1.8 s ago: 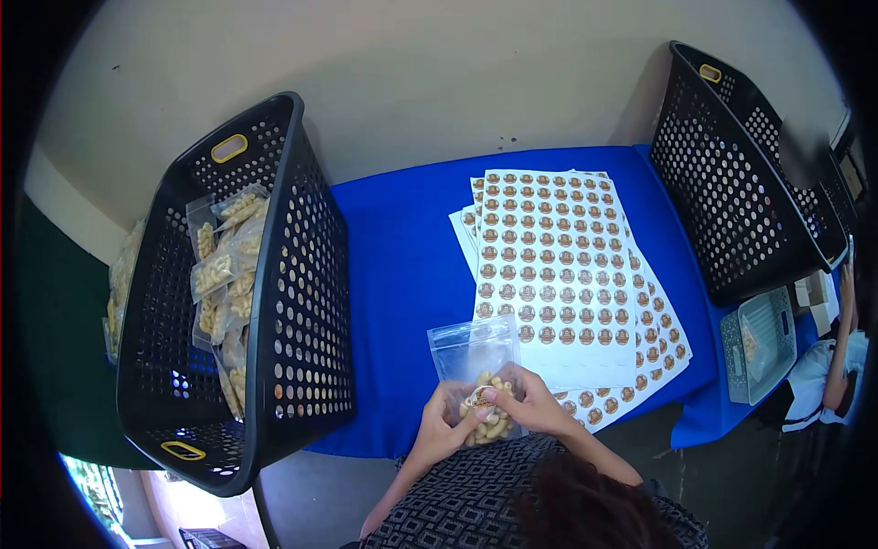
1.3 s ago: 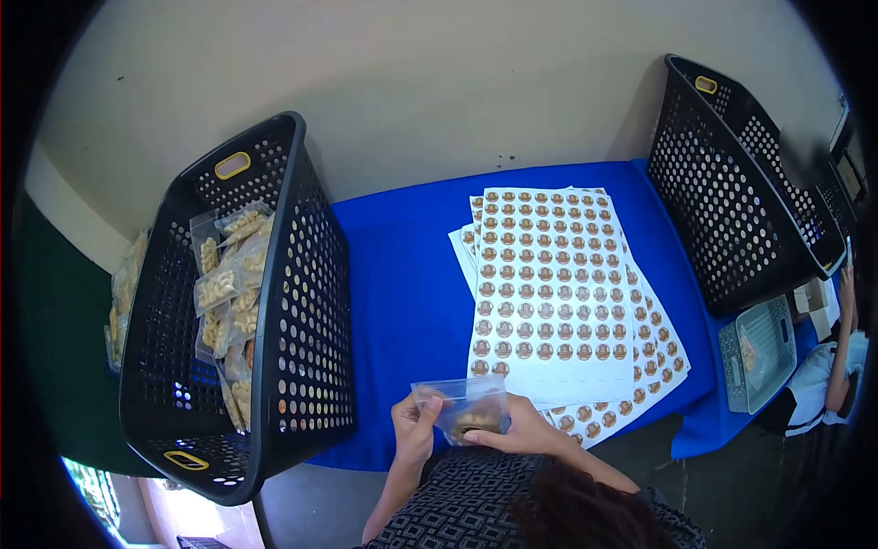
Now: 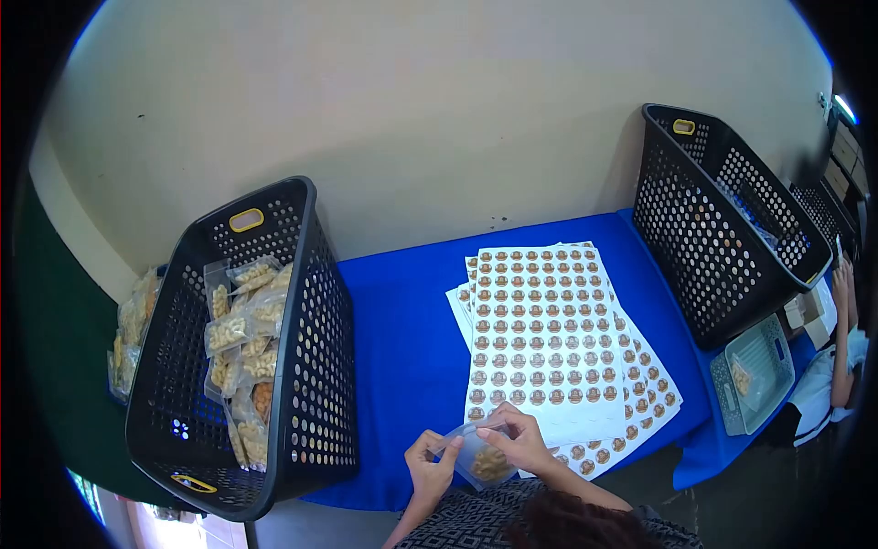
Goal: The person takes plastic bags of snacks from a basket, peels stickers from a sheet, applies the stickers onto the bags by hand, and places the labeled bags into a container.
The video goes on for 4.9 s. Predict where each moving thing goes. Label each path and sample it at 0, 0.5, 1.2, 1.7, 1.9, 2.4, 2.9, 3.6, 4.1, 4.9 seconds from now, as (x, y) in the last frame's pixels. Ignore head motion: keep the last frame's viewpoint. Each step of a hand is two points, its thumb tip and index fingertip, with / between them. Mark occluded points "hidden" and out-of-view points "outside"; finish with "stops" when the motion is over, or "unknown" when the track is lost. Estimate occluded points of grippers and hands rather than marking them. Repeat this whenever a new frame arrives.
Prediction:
clear bag of pale curled snacks: (484, 456) (484, 432) (473, 464) (487, 439) (465, 427) (736, 382) hidden hidden hidden hidden
clear bag of colorful candies: hidden hidden hidden hidden hidden hidden hidden (288, 417) (310, 409) (173, 240)
left hand: (457, 440)/(455, 445) (463, 448)/(447, 421) (459, 446)/(467, 442) (481, 455)/(466, 430) (470, 440)/(451, 420) (427, 428)/(417, 412) outside (251, 405)/(251, 393) (300, 427)/(279, 390) (160, 238)/(165, 227)
right hand: (483, 432)/(478, 430) (510, 410)/(491, 402) (478, 443)/(471, 429) (504, 412)/(492, 410) (478, 446)/(477, 428) (750, 386)/(752, 387) (654, 365)/(670, 364) (433, 456)/(429, 439) (430, 452)/(431, 435) (445, 413)/(446, 400)

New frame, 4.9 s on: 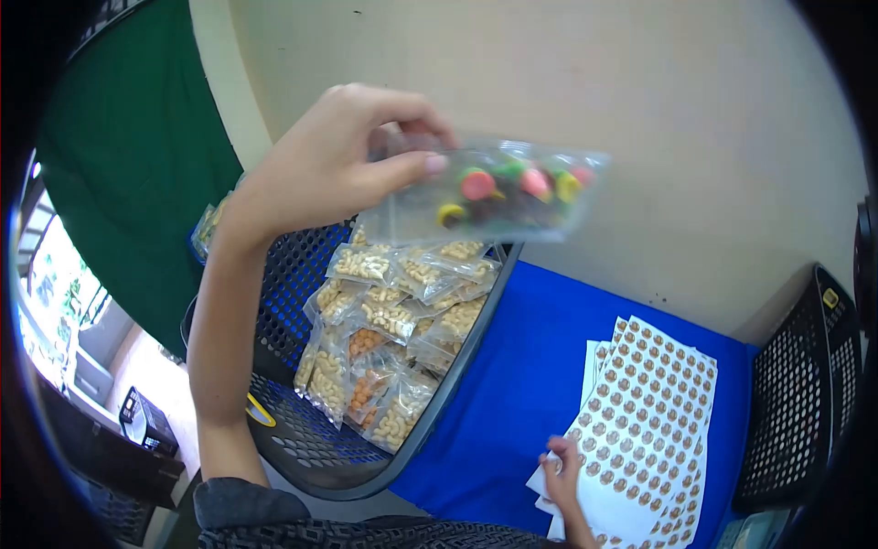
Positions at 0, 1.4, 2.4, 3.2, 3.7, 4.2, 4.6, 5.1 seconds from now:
clear bag of colorful candies: (491, 192) (527, 446) (525, 456) (548, 484) (547, 484) stops
round brown sticker: hidden (576, 478) (557, 494) (549, 495) (546, 496) (538, 501) stops
left hand: (430, 163)/(435, 151) (525, 471)/(528, 460) (523, 481)/(523, 469) (543, 497)/(539, 482) (545, 496)/(539, 485) (540, 492)/(535, 487) (536, 483)/(529, 482) (541, 497)/(536, 487)
right hand: (543, 458)/(551, 447) (588, 479)/(589, 476) (572, 485)/(572, 485) (556, 496)/(564, 487) (558, 498)/(563, 486) (552, 499)/(551, 500) (538, 517)/(547, 493) (547, 496)/(543, 497)

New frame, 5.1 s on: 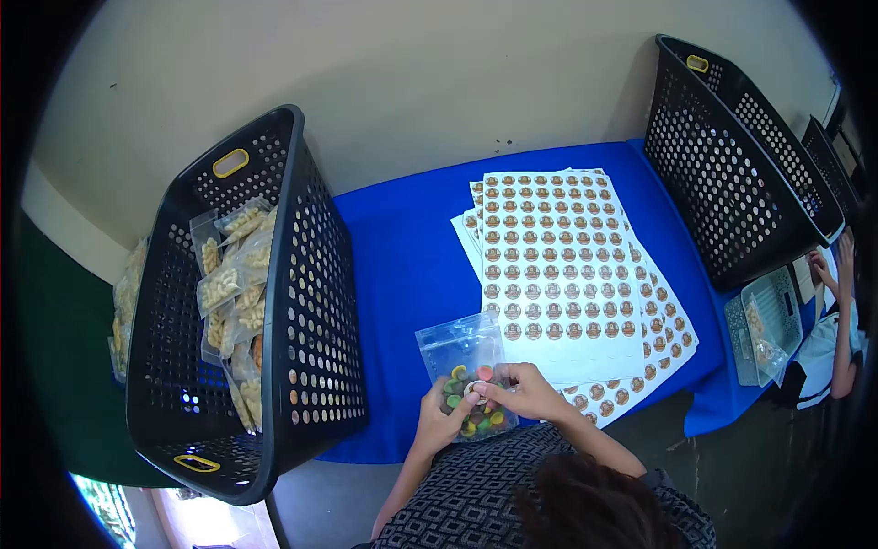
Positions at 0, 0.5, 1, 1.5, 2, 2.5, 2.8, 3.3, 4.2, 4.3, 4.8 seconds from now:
clear bag of colorful candies: (468, 379) (467, 373) (464, 394) (483, 398) (491, 373) (471, 378) (490, 395) (488, 398) (479, 364) (470, 364) (483, 392)
round brown sticker: (475, 393) (476, 392) (479, 411) (484, 400) (489, 390) hidden hidden hidden hidden hidden hidden
left hand: (475, 392)/(467, 384) (469, 386)/(465, 378) (457, 385)/(457, 386) (476, 394)/(480, 391) (456, 365)/(438, 343) (455, 372)/(466, 356) (473, 376)/(483, 372) (468, 378)/(477, 372) (485, 391)/(470, 359) (487, 393)/(476, 363) (474, 387)/(486, 382)
right hand: (481, 388)/(483, 390) (484, 390)/(488, 389) (478, 420)/(484, 402) (492, 394)/(491, 392) (507, 357)/(493, 348) (489, 388)/(485, 359) (493, 380)/(492, 366) (503, 373)/(494, 373) (498, 374)/(485, 358) (486, 396)/(467, 381) (492, 384)/(489, 380)

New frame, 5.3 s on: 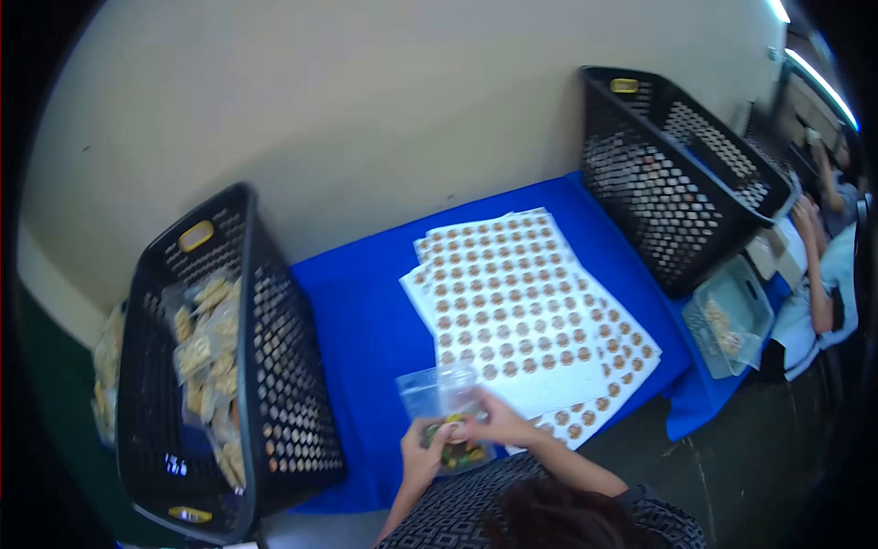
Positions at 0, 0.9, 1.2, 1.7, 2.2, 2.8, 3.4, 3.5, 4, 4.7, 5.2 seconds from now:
black perforated basket with yellow handles: (226, 371) (226, 371) (226, 371) (213, 387) (239, 402) (243, 411) (229, 406) (230, 413) (222, 414) (215, 429) (211, 435)
clear bag of pale curled snacks: hidden hidden hidden (192, 459) (192, 459) (192, 459) (192, 459) (192, 459) (189, 462) (216, 464) (257, 471)
left hand: (447, 426)/(443, 421) (399, 430)/(401, 418) (354, 521)/(352, 498) outside unknown
right hand: (455, 428)/(457, 398) (690, 327)/(709, 335) (469, 384)/(481, 360) (258, 462)/(256, 440) (358, 499)/(355, 479) (356, 507)/(357, 490) (219, 482)/(191, 452) (258, 472)/(231, 443) (199, 471)/(187, 459) (263, 477)/(251, 458) (256, 486)/(214, 449)

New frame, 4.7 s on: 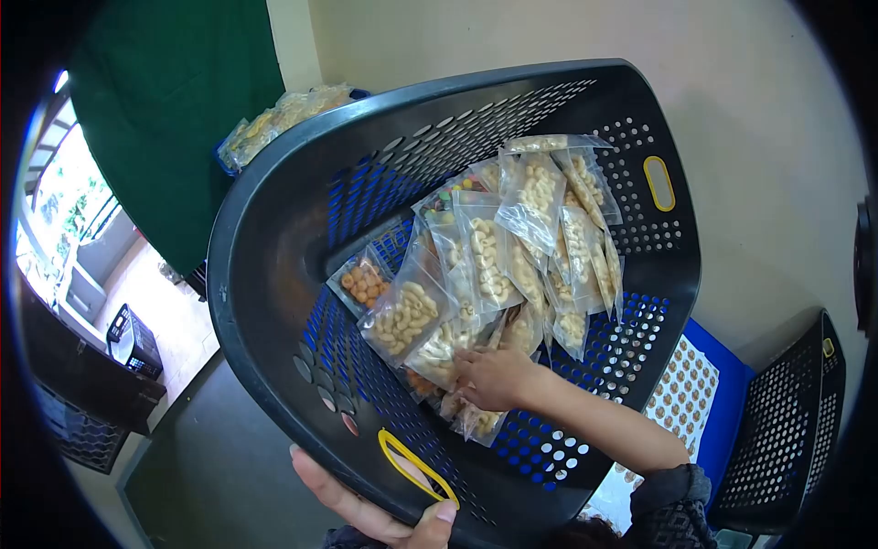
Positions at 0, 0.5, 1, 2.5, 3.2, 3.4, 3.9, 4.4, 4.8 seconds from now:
black perforated basket with yellow handles: (460, 295) (447, 296) (437, 293) (436, 287) (438, 287) (435, 287) (443, 282) (466, 282) (468, 289)
bunch of bags of orange snacks: (368, 284) (368, 284) (368, 284) (400, 300) (398, 308) (397, 312) (398, 317) (445, 255) (593, 375)
clear bag of pale curled snacks: (405, 316) (409, 348) (479, 395) hidden hidden hidden hidden hidden hidden
left hand: (413, 498)/(311, 482) (410, 533)/(429, 523) (392, 509)/(405, 503) (398, 498)/(299, 500) (409, 504)/(355, 497) (416, 502)/(292, 481) (420, 514)/(298, 456) (425, 498)/(283, 432) (418, 474)/(280, 397)
right hand: (455, 379)/(453, 349) (401, 362)/(396, 292) (476, 400)/(498, 369) (414, 308)/(414, 307) (412, 308)/(408, 293) (413, 308)/(402, 284) (415, 312)/(410, 300) (482, 257)/(491, 242) (634, 387)/(629, 374)

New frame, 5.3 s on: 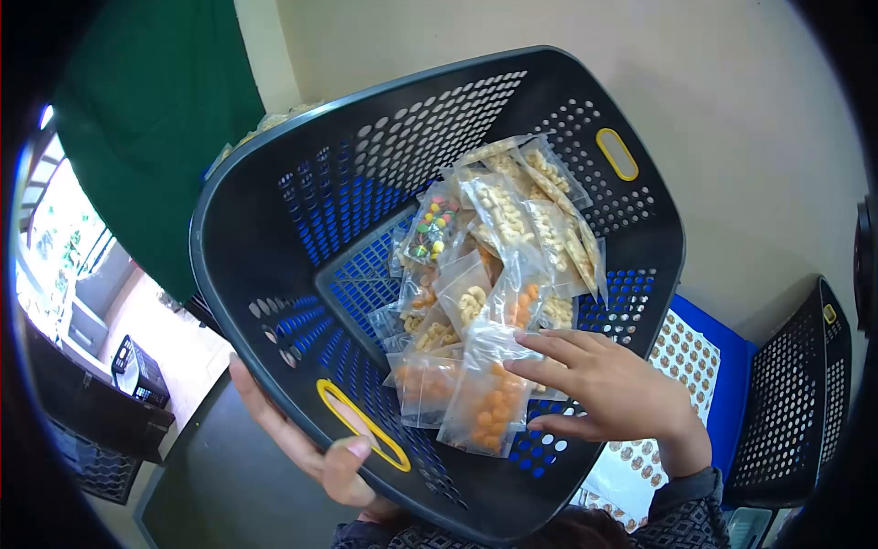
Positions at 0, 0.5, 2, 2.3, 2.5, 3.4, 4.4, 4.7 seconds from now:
black perforated basket with yellow handles: (439, 288) (455, 268) (459, 233) (459, 234) stops
clear bag of orange snack balls: (487, 398) (487, 398) (494, 346) (486, 345) (473, 347) (658, 445) (610, 419) (606, 418)
left hand: (349, 448)/(245, 351) (284, 324)/(235, 253) (487, 379)/(502, 283) (506, 344)/(502, 285) (493, 321)/(488, 278) (653, 460)/(655, 397) (611, 431)/(596, 402) (608, 431)/(593, 405)
right hand: (540, 423)/(516, 367) (586, 404)/(598, 411) (583, 362)/(582, 369) (574, 356)/(575, 363) (576, 356)/(577, 363) (658, 485)/(643, 467) (610, 432)/(619, 419) (612, 428)/(620, 420)

